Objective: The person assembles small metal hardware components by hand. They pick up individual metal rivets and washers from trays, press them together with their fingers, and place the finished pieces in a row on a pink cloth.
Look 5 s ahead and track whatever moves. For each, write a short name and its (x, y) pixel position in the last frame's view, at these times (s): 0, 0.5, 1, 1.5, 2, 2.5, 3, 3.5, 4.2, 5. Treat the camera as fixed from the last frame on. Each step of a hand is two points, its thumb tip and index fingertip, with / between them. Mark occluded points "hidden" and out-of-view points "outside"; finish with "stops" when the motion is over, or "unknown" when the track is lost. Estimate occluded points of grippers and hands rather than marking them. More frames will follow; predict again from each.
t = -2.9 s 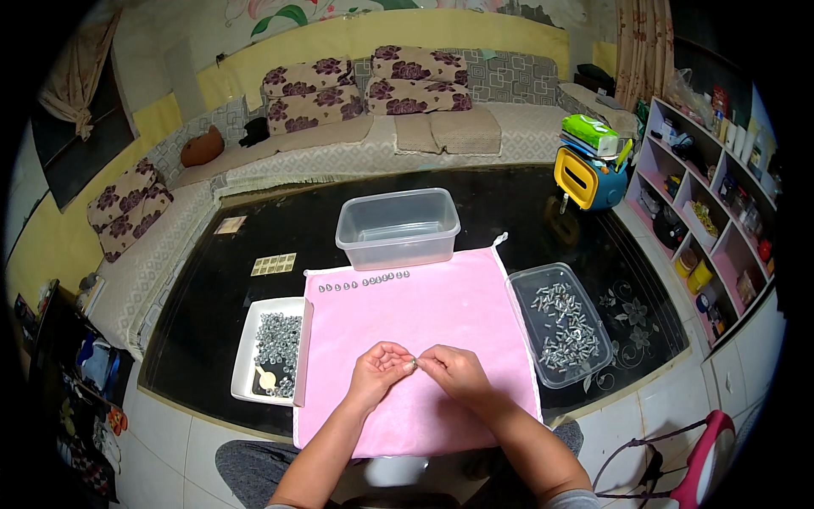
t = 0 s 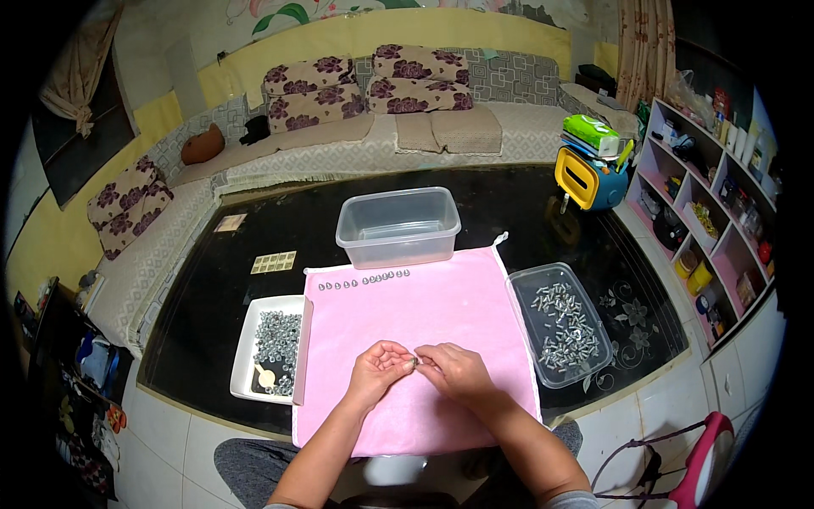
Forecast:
small silver bolt: (417, 361) (416, 362) (417, 362) (412, 331) (413, 299) (414, 270) stops
small silver nut: hidden (414, 363) (412, 347) (411, 332) (413, 300) (414, 271) stops
right hand: (422, 364)/(425, 359) (424, 365)/(425, 360) (421, 367)/(426, 361) (447, 357)/(447, 350) (445, 361)/(445, 356) (447, 362)/(447, 354) (563, 322)/(567, 313) (542, 322)/(548, 320) (461, 355)/(464, 355) (448, 360)/(451, 357)

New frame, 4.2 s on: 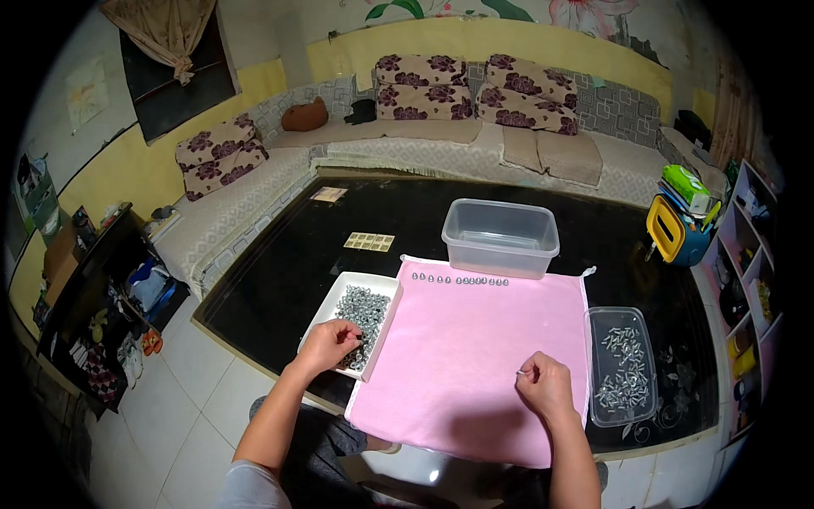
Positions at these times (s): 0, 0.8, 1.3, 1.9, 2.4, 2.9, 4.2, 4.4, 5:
small silver bolt: (521, 373) (514, 373) (499, 370) (491, 374) (489, 373) stops
left hand: (359, 343)/(358, 336) (366, 336)/(361, 332) (481, 371)/(483, 363) stops
right hand: (528, 373)/(531, 373) (516, 374)/(519, 372) (499, 374)/(501, 370) (495, 375)/(495, 374) (495, 371)/(491, 374) (496, 366)/(489, 385) (494, 368)/(492, 371) stops

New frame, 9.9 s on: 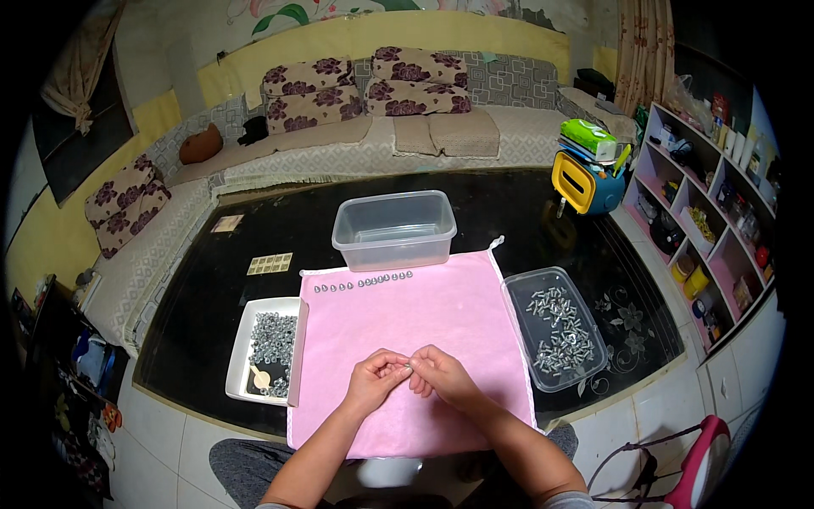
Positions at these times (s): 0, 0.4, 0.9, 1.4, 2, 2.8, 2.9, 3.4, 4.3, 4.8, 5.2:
small silver bolt: (411, 368) (413, 367) (410, 365) (412, 319) (414, 275) stops
small silver nut: (408, 369) (410, 369) (409, 366) (411, 320) (414, 276) stops
small silver bolt: hidden hidden hidden hidden hidden hidden hidden (501, 328) (433, 357) (416, 365) (410, 371)
left hand: (409, 369)/(408, 364) (408, 369)/(409, 365) (408, 371)/(408, 366) (414, 286)/(410, 282) (414, 279)/(408, 274) (407, 368)/(406, 360) (408, 368)/(407, 360) (411, 371)/(410, 363) (273, 362)/(268, 359) (392, 374)/(394, 368) (403, 376)/(401, 369)
right hand: (416, 358)/(413, 372) (415, 359)/(413, 374) (413, 359)/(413, 378) (447, 361)/(450, 358) (448, 367)/(452, 361) (550, 321)/(553, 310) (544, 320)/(547, 313) (507, 327)/(507, 326) (440, 359)/(438, 354) (418, 369)/(416, 364) (413, 374)/(410, 369)

